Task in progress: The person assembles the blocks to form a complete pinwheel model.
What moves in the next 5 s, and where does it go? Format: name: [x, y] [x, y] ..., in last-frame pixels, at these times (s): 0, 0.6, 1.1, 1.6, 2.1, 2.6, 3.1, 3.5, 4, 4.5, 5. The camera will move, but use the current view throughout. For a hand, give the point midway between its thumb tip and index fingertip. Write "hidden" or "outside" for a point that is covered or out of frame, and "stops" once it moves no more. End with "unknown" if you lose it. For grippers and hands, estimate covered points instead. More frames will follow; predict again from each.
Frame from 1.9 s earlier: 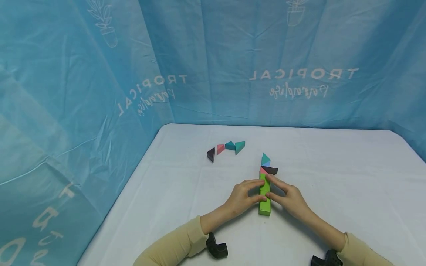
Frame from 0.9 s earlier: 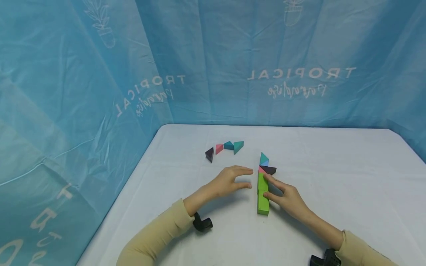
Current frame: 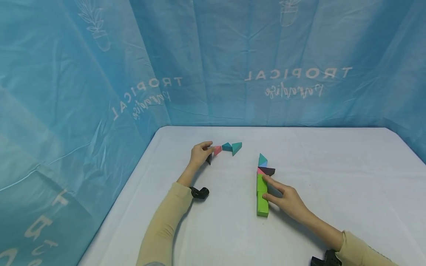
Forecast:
small pink triangular block: [218, 150] [218, 150] [222, 139] [249, 156] [252, 162] [254, 163] stops
left hand: [209, 145] [212, 148] [217, 139] [244, 154] [249, 159] [250, 160] [249, 159] [249, 159] [250, 158] [234, 148] [209, 144]

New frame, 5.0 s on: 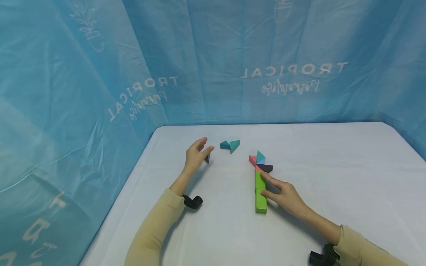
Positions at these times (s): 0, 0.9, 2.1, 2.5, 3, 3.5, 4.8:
dark brown triangular block: [207, 157] [207, 153] [239, 154] [243, 159] [244, 161] [248, 160] [248, 160]
left hand: [206, 143] [202, 152] [235, 151] [239, 155] [240, 158] [243, 157] [219, 135]

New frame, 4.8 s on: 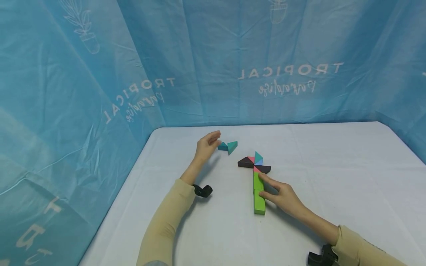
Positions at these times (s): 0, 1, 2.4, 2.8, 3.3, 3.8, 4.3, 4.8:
small dark teal triangular block: [223, 146] [222, 147] [243, 165] [242, 173] [242, 173] [244, 170] [248, 167] [249, 167]
left hand: [216, 137] [219, 144] [241, 163] [239, 170] [231, 170] [236, 170] [241, 167] [242, 167]

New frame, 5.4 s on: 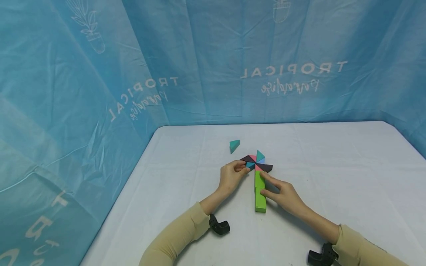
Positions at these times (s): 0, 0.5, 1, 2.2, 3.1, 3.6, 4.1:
turquoise triangular block: [234, 146] [234, 146] [234, 145] [234, 134] [248, 152] [248, 173] [248, 178]
left hand: [243, 165] [228, 141] [228, 145] [228, 135] [242, 154] [242, 174] [242, 180]

